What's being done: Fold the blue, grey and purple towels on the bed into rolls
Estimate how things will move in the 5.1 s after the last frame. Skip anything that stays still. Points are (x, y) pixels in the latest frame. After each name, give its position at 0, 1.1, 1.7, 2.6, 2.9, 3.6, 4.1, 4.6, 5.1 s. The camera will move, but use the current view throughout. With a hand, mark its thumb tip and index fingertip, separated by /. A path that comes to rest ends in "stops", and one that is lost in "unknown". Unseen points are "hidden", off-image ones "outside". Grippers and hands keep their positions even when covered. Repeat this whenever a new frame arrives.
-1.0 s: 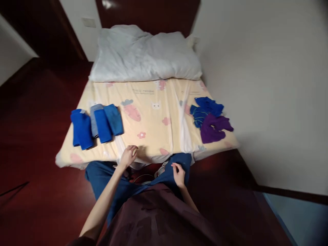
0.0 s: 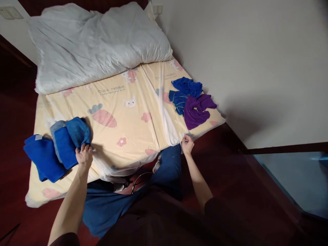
purple towel: (198, 110) (199, 107) (157, 143) (132, 168) (124, 177) (121, 152) (126, 144) (139, 144) (122, 110)
left hand: (90, 150)/(94, 148) (129, 184)/(132, 181) (128, 173)/(125, 164) (73, 215)/(80, 207) (51, 229)/(58, 219) outside/(1, 194) outside (29, 147)/(30, 146) outside
right hand: (184, 138)/(184, 136) (195, 117)/(194, 118) (123, 174)/(122, 172) (161, 141)/(158, 140) (170, 140)/(167, 140) (192, 107)/(192, 106) (209, 106)/(208, 105) (206, 100)/(206, 99) (208, 75)/(210, 74)

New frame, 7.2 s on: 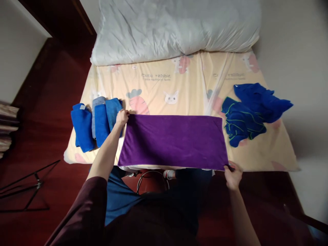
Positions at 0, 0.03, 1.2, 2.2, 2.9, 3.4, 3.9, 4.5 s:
left hand: (129, 115)/(130, 114) (128, 114)/(130, 114) (140, 121)/(134, 114) (126, 161)/(121, 149) (111, 185)/(109, 178) (111, 185)/(109, 178) (111, 185)/(109, 178) (151, 142)/(152, 142)
right hand: (226, 165)/(228, 161) (226, 164)/(228, 160) (211, 118)/(219, 115) (219, 162)/(223, 156) (190, 182)/(189, 176) (171, 171)/(170, 168) (172, 165)/(170, 164) (172, 163)/(169, 160)

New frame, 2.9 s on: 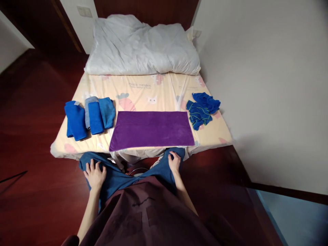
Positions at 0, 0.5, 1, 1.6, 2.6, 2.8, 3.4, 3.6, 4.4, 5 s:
purple towel: (152, 129) (152, 129) (152, 129) (152, 129) (152, 129) (154, 129) (154, 129) (153, 128) (155, 126) (162, 119)
left hand: (103, 166)/(100, 161) (103, 166)/(101, 162) (104, 166)/(101, 162) (139, 126)/(139, 128) (155, 113)/(154, 112) (154, 108)/(154, 107) (153, 109)/(153, 108) (153, 108)/(153, 107) (153, 104)/(154, 103) (148, 83)/(147, 84)
right hand: (169, 155)/(169, 152) (155, 149)/(154, 147) (155, 145)/(154, 144) (155, 145)/(153, 143) (154, 149)/(154, 144) (155, 150)/(154, 146) (154, 147)/(152, 147) (155, 146)/(153, 148) (157, 143)/(153, 148) (187, 129)/(185, 140)

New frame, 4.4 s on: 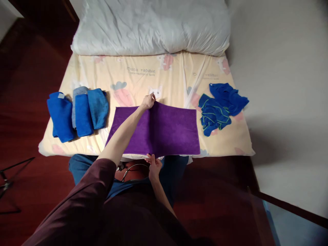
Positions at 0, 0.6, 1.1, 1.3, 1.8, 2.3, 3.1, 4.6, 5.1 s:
purple towel: (154, 130) (160, 130) (141, 92) (127, 84) (117, 86) (119, 98) (137, 121) (138, 125) (138, 124)
left hand: (154, 100)/(155, 99) (143, 75)/(142, 77) (43, 27)/(46, 28) outside outside outside (75, 88)/(69, 85) (108, 148)/(107, 147) (121, 136)/(122, 127)
right hand: (153, 154)/(148, 157) (193, 153)/(188, 163) (233, 54)/(217, 84) (213, 24)/(206, 52) (192, 12)/(214, 29) (193, 49)/(209, 52) (178, 89)/(185, 89) (160, 144)/(163, 145) (147, 133)/(149, 125)

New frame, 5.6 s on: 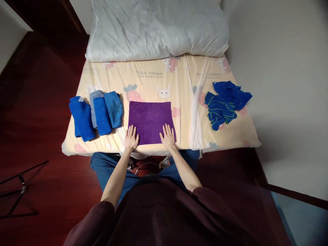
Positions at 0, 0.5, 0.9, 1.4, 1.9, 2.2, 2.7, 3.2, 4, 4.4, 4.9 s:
purple towel: (151, 122) (151, 122) (151, 122) (151, 122) (151, 122) (151, 122) (150, 122) (151, 129) (151, 128) stops
left hand: (139, 135)/(136, 127) (147, 126)/(146, 119) (141, 108)/(138, 101) (139, 110)/(135, 104) (131, 150)/(131, 141) (128, 151)/(130, 143) (131, 143)/(136, 136) (126, 152)/(131, 145) (128, 144)/(130, 143) stops
right hand: (161, 133)/(163, 125) (151, 127)/(149, 119) (162, 107)/(164, 101) (167, 108)/(169, 101) (176, 138)/(173, 131) (175, 146)/(171, 140) (172, 140)/(167, 135) (177, 148)/(172, 141) (178, 147)/(172, 141) (175, 141)/(175, 141) (175, 136)/(175, 138)

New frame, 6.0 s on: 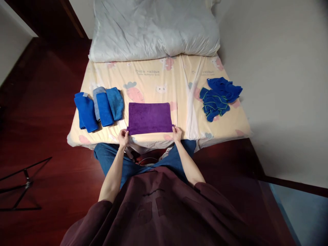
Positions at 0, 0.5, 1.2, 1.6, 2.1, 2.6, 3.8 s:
purple towel: (150, 118) (150, 118) (149, 118) (151, 127) (150, 127) (150, 126) (150, 130)
left hand: (128, 131)/(127, 130) (136, 136)/(137, 129) (134, 132)/(139, 126) (130, 146)/(135, 139) (130, 139)/(130, 138) (128, 136)/(128, 139) (131, 142)/(136, 135)
right hand: (173, 126)/(172, 128) (166, 131)/(165, 126) (165, 134)/(163, 125) (175, 141)/(169, 134) (174, 137)/(171, 133) (172, 132)/(173, 136) (172, 139)/(165, 133)

